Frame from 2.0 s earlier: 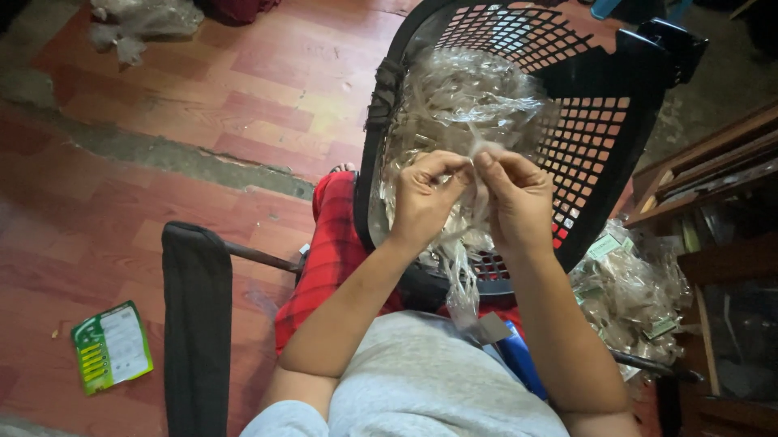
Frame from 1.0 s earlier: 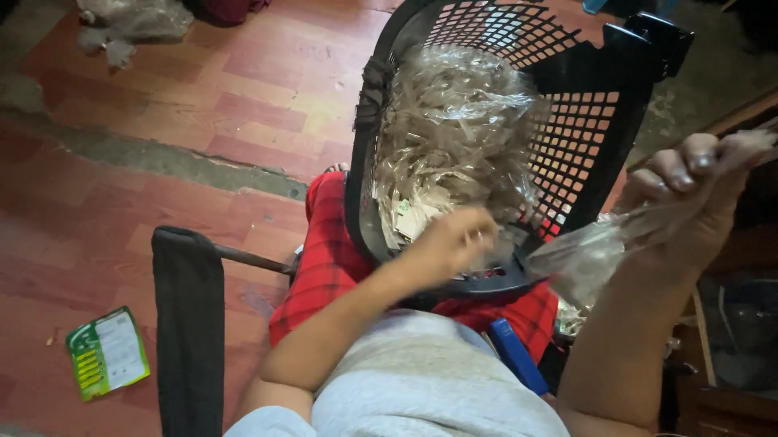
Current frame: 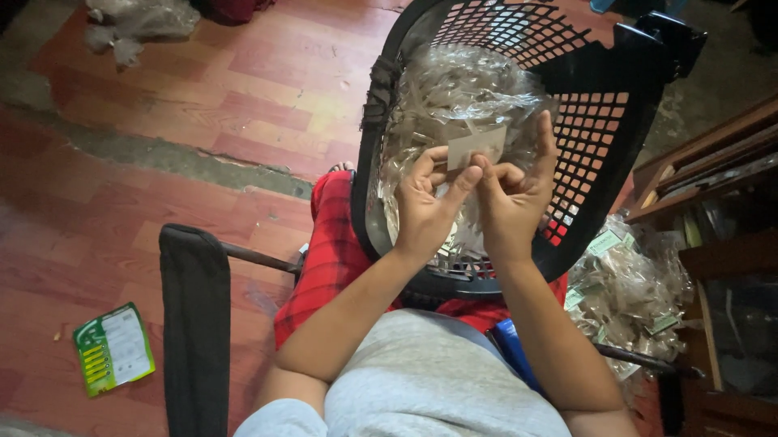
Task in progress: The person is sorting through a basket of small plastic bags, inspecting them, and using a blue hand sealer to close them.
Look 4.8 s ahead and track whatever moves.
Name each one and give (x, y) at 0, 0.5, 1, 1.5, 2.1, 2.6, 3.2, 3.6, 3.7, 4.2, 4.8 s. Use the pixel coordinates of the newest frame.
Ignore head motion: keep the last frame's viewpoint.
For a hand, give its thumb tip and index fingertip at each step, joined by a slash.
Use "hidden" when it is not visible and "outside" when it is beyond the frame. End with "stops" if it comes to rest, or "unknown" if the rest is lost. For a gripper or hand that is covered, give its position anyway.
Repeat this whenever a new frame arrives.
blue stapler-style hand sealer: (514, 353) (514, 353) (514, 353) (575, 232) (519, 162) (510, 163) (515, 339) (525, 357) stops
cardboard header with clear plastic bags attached: (472, 164) (474, 178) (469, 189) (488, 201) (481, 203) (483, 208) (478, 193) (459, 285) (459, 292) (456, 282) (456, 282)
bunch of small clear plastic bags: (478, 194) (473, 205) (467, 222) hidden hidden hidden hidden hidden hidden hidden hidden
bunch of small clear plastic bags: hidden hidden hidden hidden hidden hidden hidden hidden hidden (497, 122) (485, 155)
left hand: (477, 166)/(468, 149) (473, 174)/(465, 178) (466, 178)/(438, 202) (487, 197)/(469, 209) (483, 196)/(471, 205) (483, 207)/(471, 214) (472, 179)/(445, 207) (459, 285)/(452, 271) (469, 278)/(453, 267) (460, 214)/(458, 210) (477, 149)/(482, 136)
right hand: (478, 161)/(546, 126) (472, 166)/(483, 173) (500, 315)/(527, 289) (550, 243)/(551, 212) (572, 122)/(526, 159) (555, 116)/(515, 161) (505, 328)/(516, 328) (538, 328)/(528, 323) (549, 274)/(552, 282) (487, 127)/(501, 108) (487, 177)/(493, 134)

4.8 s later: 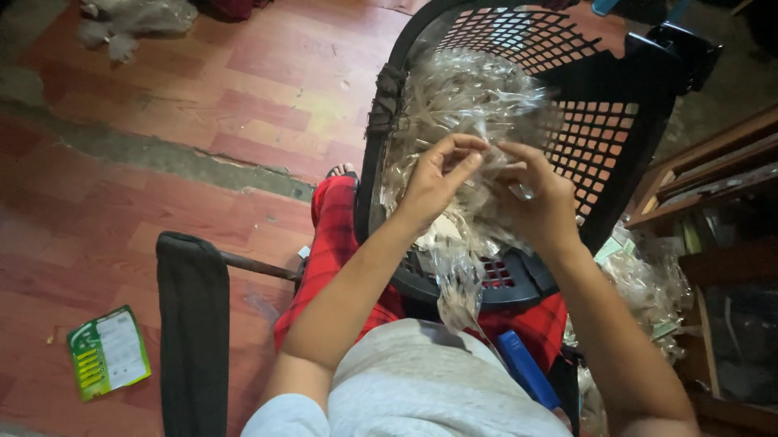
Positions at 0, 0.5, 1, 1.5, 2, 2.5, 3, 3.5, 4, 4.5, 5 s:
bunch of small clear plastic bags: (490, 164) (527, 156) (516, 160) (491, 204) (495, 198) (509, 171) (483, 165) (492, 169) (486, 163) (478, 171) (441, 160)
left hand: (482, 158)/(486, 145) (458, 152)/(460, 132) (461, 157)/(455, 130) (479, 156)/(479, 142) (513, 195)/(521, 184) (503, 196)/(502, 181) (481, 167)/(485, 177) (468, 164)/(467, 146) (488, 187)/(465, 128) (483, 181)/(466, 125) (434, 152)/(437, 145)
right hand: (491, 186)/(498, 143) (558, 147)/(594, 105) (571, 145)/(602, 116) (481, 210)/(476, 177) (489, 193)/(482, 177) (517, 150)/(552, 100) (549, 133)/(571, 107) (521, 153)/(521, 148) (484, 164)/(544, 123) (481, 161)/(484, 165) (470, 164)/(474, 150)

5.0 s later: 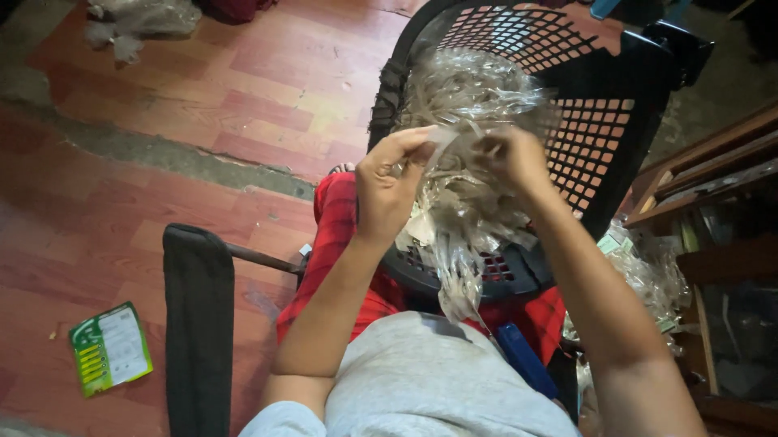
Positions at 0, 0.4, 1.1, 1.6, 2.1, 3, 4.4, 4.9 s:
bunch of small clear plastic bags: (444, 152) (437, 154) (497, 174) (485, 185) (473, 176) (476, 166) (469, 169) (470, 168)
left hand: (436, 144)/(439, 137) (430, 143)/(434, 141) (489, 196)/(493, 189) (482, 188)/(483, 180) (456, 165)/(460, 164) (474, 167)/(476, 168) (470, 168)/(470, 169) (470, 181)/(474, 178)
right hand: (471, 160)/(474, 146) (461, 157)/(466, 151) (500, 148)/(505, 151) (482, 183)/(488, 169) (512, 161)/(517, 167) (482, 202)/(472, 199) (473, 145)/(479, 137) (479, 140)/(480, 134)

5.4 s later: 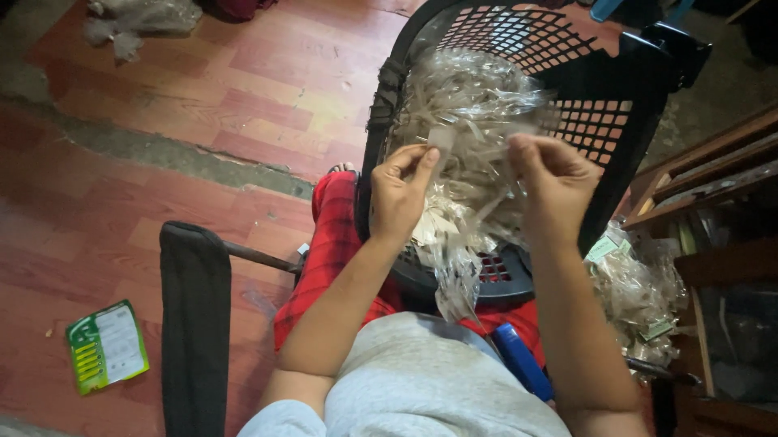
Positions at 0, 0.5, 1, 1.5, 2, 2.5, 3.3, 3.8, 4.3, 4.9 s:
cardboard header with clear plastic bags attached: (457, 286) (457, 286) (457, 286) (457, 286) (457, 286) (457, 286) (457, 286) (457, 286) (469, 286) (473, 186)
bunch of small clear plastic bags: (468, 164) (468, 172) (469, 171) (424, 148) (462, 155) (488, 170) (462, 172) (469, 173) (601, 213) (479, 218)
left hand: (436, 152)/(439, 156) (466, 165)/(471, 163) (469, 166)/(464, 165) (422, 145)/(424, 149) (444, 161)/(444, 156) (481, 189)/(486, 179) (453, 167)/(462, 159) (465, 159)/(467, 165) (463, 286)/(474, 288) (456, 168)/(462, 159)
right hand: (510, 138)/(512, 140) (462, 148)/(470, 138) (468, 150)/(464, 154) (484, 169)/(483, 168) (509, 128)/(510, 122) (497, 145)/(506, 90) (454, 148)/(464, 136) (470, 146)/(467, 144) (668, 154)/(654, 147) (482, 177)/(519, 141)

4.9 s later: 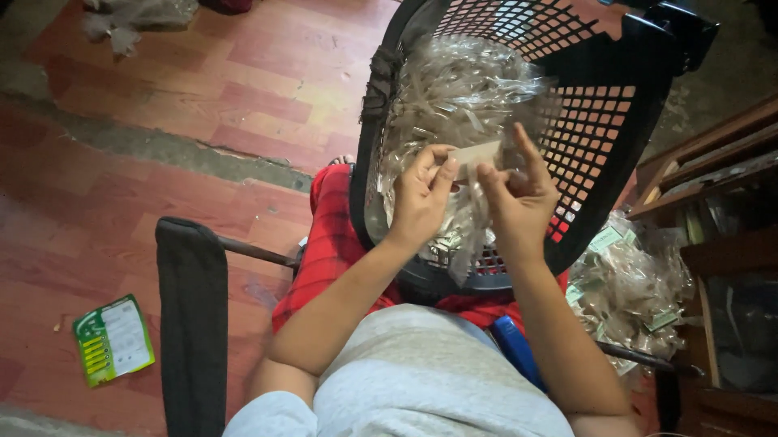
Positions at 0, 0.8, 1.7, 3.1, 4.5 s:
blue stapler-style hand sealer: (518, 351) (518, 351) (581, 166) (529, 162) (521, 349)
cardboard header with clear plastic bags attached: (470, 180) (480, 195) (500, 206) (481, 223) (466, 214)
left hand: (453, 161)/(460, 152) (477, 182)/(463, 197) (490, 196)/(473, 207) (495, 213)/(489, 193) (465, 192)/(459, 205)
right hand: (480, 170)/(518, 133) (483, 180)/(489, 171) (553, 178)/(570, 151) (589, 125)/(534, 158) (645, 38)/(676, 25)

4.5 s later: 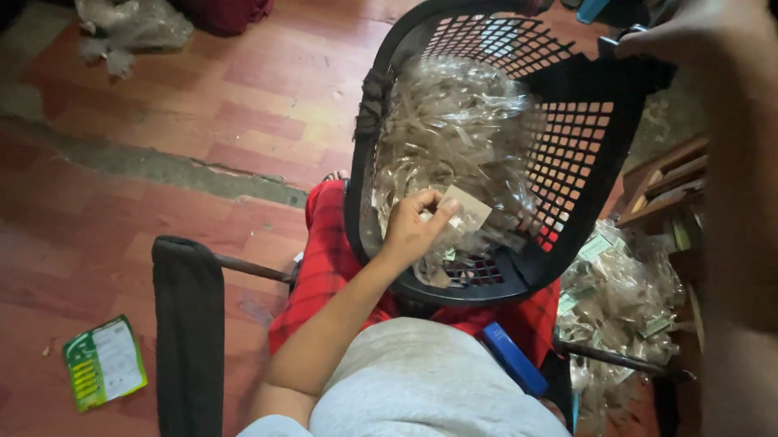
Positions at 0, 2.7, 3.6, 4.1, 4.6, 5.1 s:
small clear plastic bag: hidden hidden (428, 103) (491, 84) (508, 172) (483, 170)
left hand: (455, 204)/(449, 216) (359, 187)/(355, 194) (269, 266)/(261, 237) (444, 155)/(418, 85) (501, 211)/(508, 154) (467, 185)/(484, 206)

